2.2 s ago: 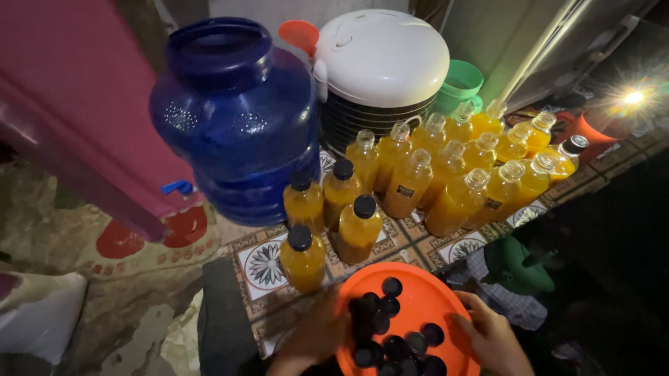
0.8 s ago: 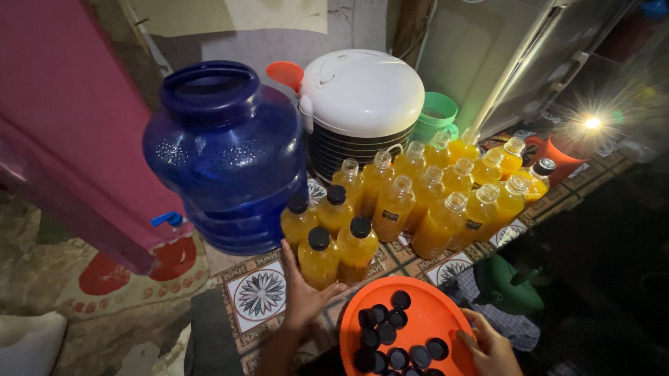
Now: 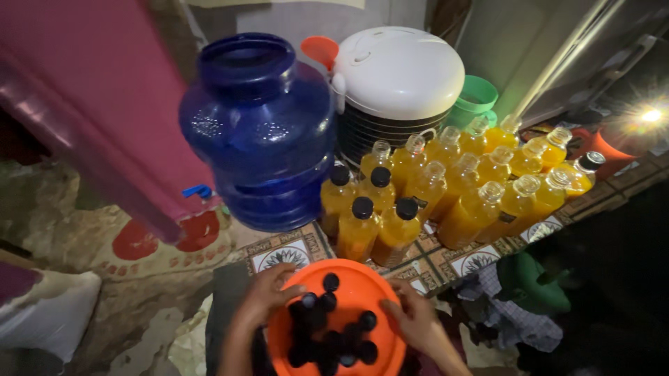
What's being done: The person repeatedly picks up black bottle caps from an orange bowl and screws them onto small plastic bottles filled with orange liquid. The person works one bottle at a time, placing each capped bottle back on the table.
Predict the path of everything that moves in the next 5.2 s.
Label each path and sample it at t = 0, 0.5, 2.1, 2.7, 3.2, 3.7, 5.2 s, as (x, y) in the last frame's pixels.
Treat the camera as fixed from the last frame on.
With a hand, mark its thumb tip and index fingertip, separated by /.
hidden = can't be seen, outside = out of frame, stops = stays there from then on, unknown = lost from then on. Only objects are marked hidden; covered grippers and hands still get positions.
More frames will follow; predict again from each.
orange bowl: (336, 324) (292, 295) (287, 272) stops
orange juice bottle: (424, 192) (424, 192) (427, 270) (419, 270) (412, 269) (404, 259) (413, 279)
black bottle cap: (368, 352) (368, 352) (368, 352) (368, 352) (317, 284) (449, 224) (417, 260)
left hand: (304, 287)/(295, 266) (245, 277)/(238, 264) (431, 316)/(402, 256) (419, 299)/(396, 260) (419, 294)/(394, 250) (402, 252)/(394, 235) (428, 284)/(409, 245)
right hand: (382, 302)/(383, 286) (365, 292)/(367, 281) (434, 260)/(436, 236) (378, 279)/(381, 243) (322, 307)/(322, 288) (446, 228)/(448, 213) (431, 272)/(406, 248)

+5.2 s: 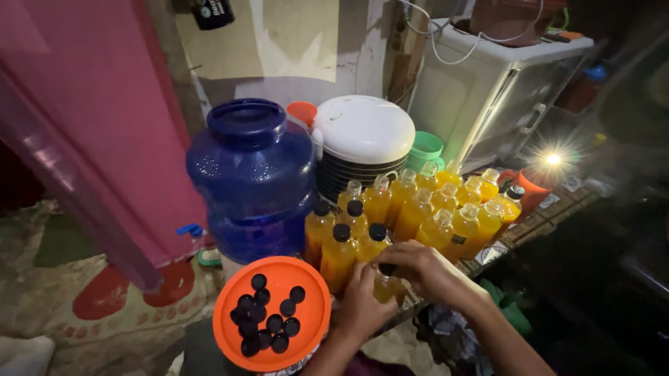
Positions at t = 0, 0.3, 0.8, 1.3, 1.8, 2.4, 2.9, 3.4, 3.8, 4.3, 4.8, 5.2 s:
orange juice bottle: (387, 286) (387, 283) (388, 287) (390, 285) (391, 284) (401, 277) (406, 241) (390, 220) (385, 214) stops
orange juice bottle: (350, 198) (350, 198) (350, 198) (350, 198) (350, 198) (350, 198) (350, 198) (350, 198) (350, 198) (345, 199) (347, 187) (376, 169)
black bottle cap: (388, 267) (385, 265) (388, 268) (393, 266) (389, 267) (409, 256) (411, 222) (394, 204) stops
left hand: (400, 292)/(380, 261) (391, 291)/(378, 257) (395, 293)/(389, 263) (402, 291)/(383, 257) (397, 301)/(375, 254) (381, 317)/(369, 268) (393, 321)/(391, 297) (393, 333)/(382, 315) (393, 314)/(387, 295) (387, 307)/(381, 292) (388, 316)/(383, 303) (390, 319)/(383, 298)
right hand: (400, 278)/(377, 258) (398, 279)/(377, 256) (378, 281)/(396, 250) (380, 269)/(391, 254) (389, 288)/(401, 254) (396, 295)/(422, 264) (398, 262)/(424, 236) (388, 244)/(407, 221) (405, 227)/(415, 207) (343, 195)/(349, 178) (348, 173)/(351, 166) (385, 136)/(393, 118)

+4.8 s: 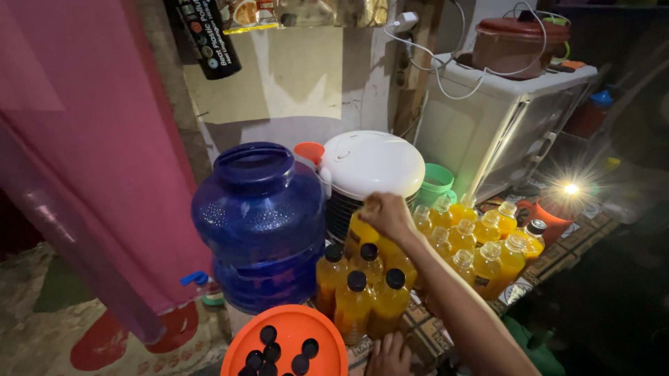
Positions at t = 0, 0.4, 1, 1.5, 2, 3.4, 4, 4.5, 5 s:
orange juice bottle: (331, 278) (331, 278) (331, 278) (331, 278) (331, 278) (339, 265) (347, 264) stops
orange juice bottle: (367, 267) (367, 267) (367, 267) (367, 267) (362, 260) hidden (364, 242) stops
orange juice bottle: (389, 303) (389, 303) (389, 303) (389, 303) (389, 303) (389, 303) (393, 294) (389, 284) (380, 285)
orange juice bottle: (363, 230) (395, 219) (391, 347) (385, 338) stops
left hand: (410, 367)/(404, 352) (414, 374)/(405, 349) outside/(361, 335) (396, 369)/(358, 329) (399, 362)/(355, 325) (397, 370)/(357, 328) stops
right hand: (362, 216)/(366, 208) (403, 184)/(410, 166) (393, 326)/(395, 310) (386, 298)/(388, 287) (365, 251)/(358, 238) (336, 248)/(336, 232) (394, 285)/(385, 271) (393, 275)/(379, 258) (382, 276)/(376, 251)

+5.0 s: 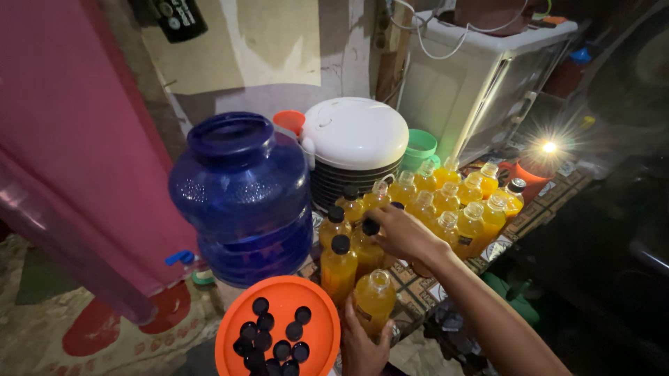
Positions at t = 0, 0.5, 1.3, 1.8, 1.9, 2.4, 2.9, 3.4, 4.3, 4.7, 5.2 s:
orange juice bottle: (373, 302) (377, 303) (373, 299) (368, 309) (365, 312) (368, 308) (371, 306) (371, 305) (375, 305) (378, 295) (377, 279)
black bottle cap: (300, 351) (299, 358) (387, 267) (377, 277) (375, 278) (377, 277) (377, 276) (378, 276) (381, 279) (383, 272) (381, 260)
left hand: (389, 325)/(347, 294) (394, 330)/(346, 303) (386, 327)/(347, 294) (382, 332)/(344, 295) (384, 331)/(345, 297) (391, 333)/(346, 301) (383, 334)/(345, 298) (381, 335)/(345, 297) (394, 333)/(349, 295) (392, 329)/(351, 290) (386, 337)/(380, 323)
right hand: (369, 240)/(362, 216) (307, 363)/(295, 350) (379, 282)/(382, 247) (379, 287)/(375, 262) (379, 288)/(375, 266) (367, 283)/(385, 270) (382, 286)/(375, 274) (386, 282)/(378, 275) (373, 292)/(393, 266) (366, 309)/(393, 267) (358, 298)/(393, 257)

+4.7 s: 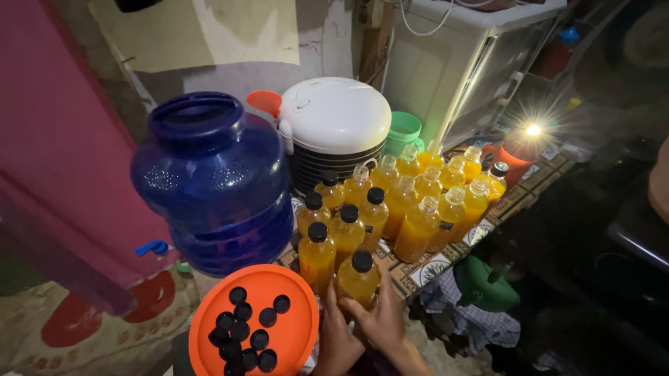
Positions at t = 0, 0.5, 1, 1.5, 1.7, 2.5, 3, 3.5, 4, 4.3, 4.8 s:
orange juice bottle: (358, 283) (355, 268) stops
black bottle cap: (362, 261) (359, 250) stops
black bottle cap: (268, 360) (268, 360) (262, 367) (286, 343) (362, 299) (440, 192) (437, 200) stops
left hand: (369, 318)/(329, 280) (363, 326)/(358, 312) (362, 326)/(357, 311) (353, 321)/(343, 306) (369, 327)/(364, 311) (423, 249)/(394, 219) (427, 256)/(396, 228) (427, 258)/(396, 230) (415, 259)/(395, 230) stops
right hand: (343, 300)/(371, 257) (335, 289)/(371, 248) (269, 374)/(263, 357) (293, 357)/(278, 334) (361, 312)/(355, 285) (433, 202)/(437, 184) (431, 210)/(433, 195) (426, 206)/(439, 199) (435, 212)/(429, 196) stops

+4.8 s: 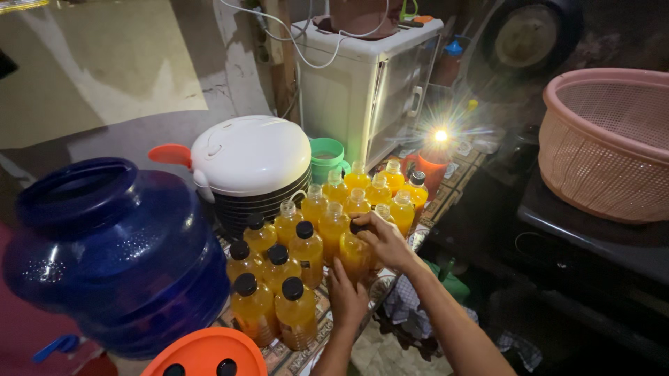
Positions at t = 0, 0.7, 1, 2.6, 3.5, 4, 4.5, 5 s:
orange bowl: (205, 357) (205, 357) (205, 357) outside (381, 255) (281, 144) (236, 120) (222, 114)
orange juice bottle: (355, 254) (357, 258) (357, 264) (332, 296) hidden hidden hidden hidden
black bottle cap: (359, 226) (362, 227) (359, 241) (331, 263) hidden hidden hidden hidden
left hand: (362, 280)/(334, 257) (371, 283)/(340, 256) (365, 287)/(348, 272) outside (327, 287)/(319, 275) (242, 170)/(241, 170) (203, 132)/(200, 134) (201, 135)/(190, 139)
right hand: (357, 235)/(355, 225) (348, 236)/(366, 218) (342, 266)/(377, 234) outside (473, 240)/(462, 246) (329, 131)/(328, 125) (275, 122)/(280, 112) (241, 106)/(234, 98)

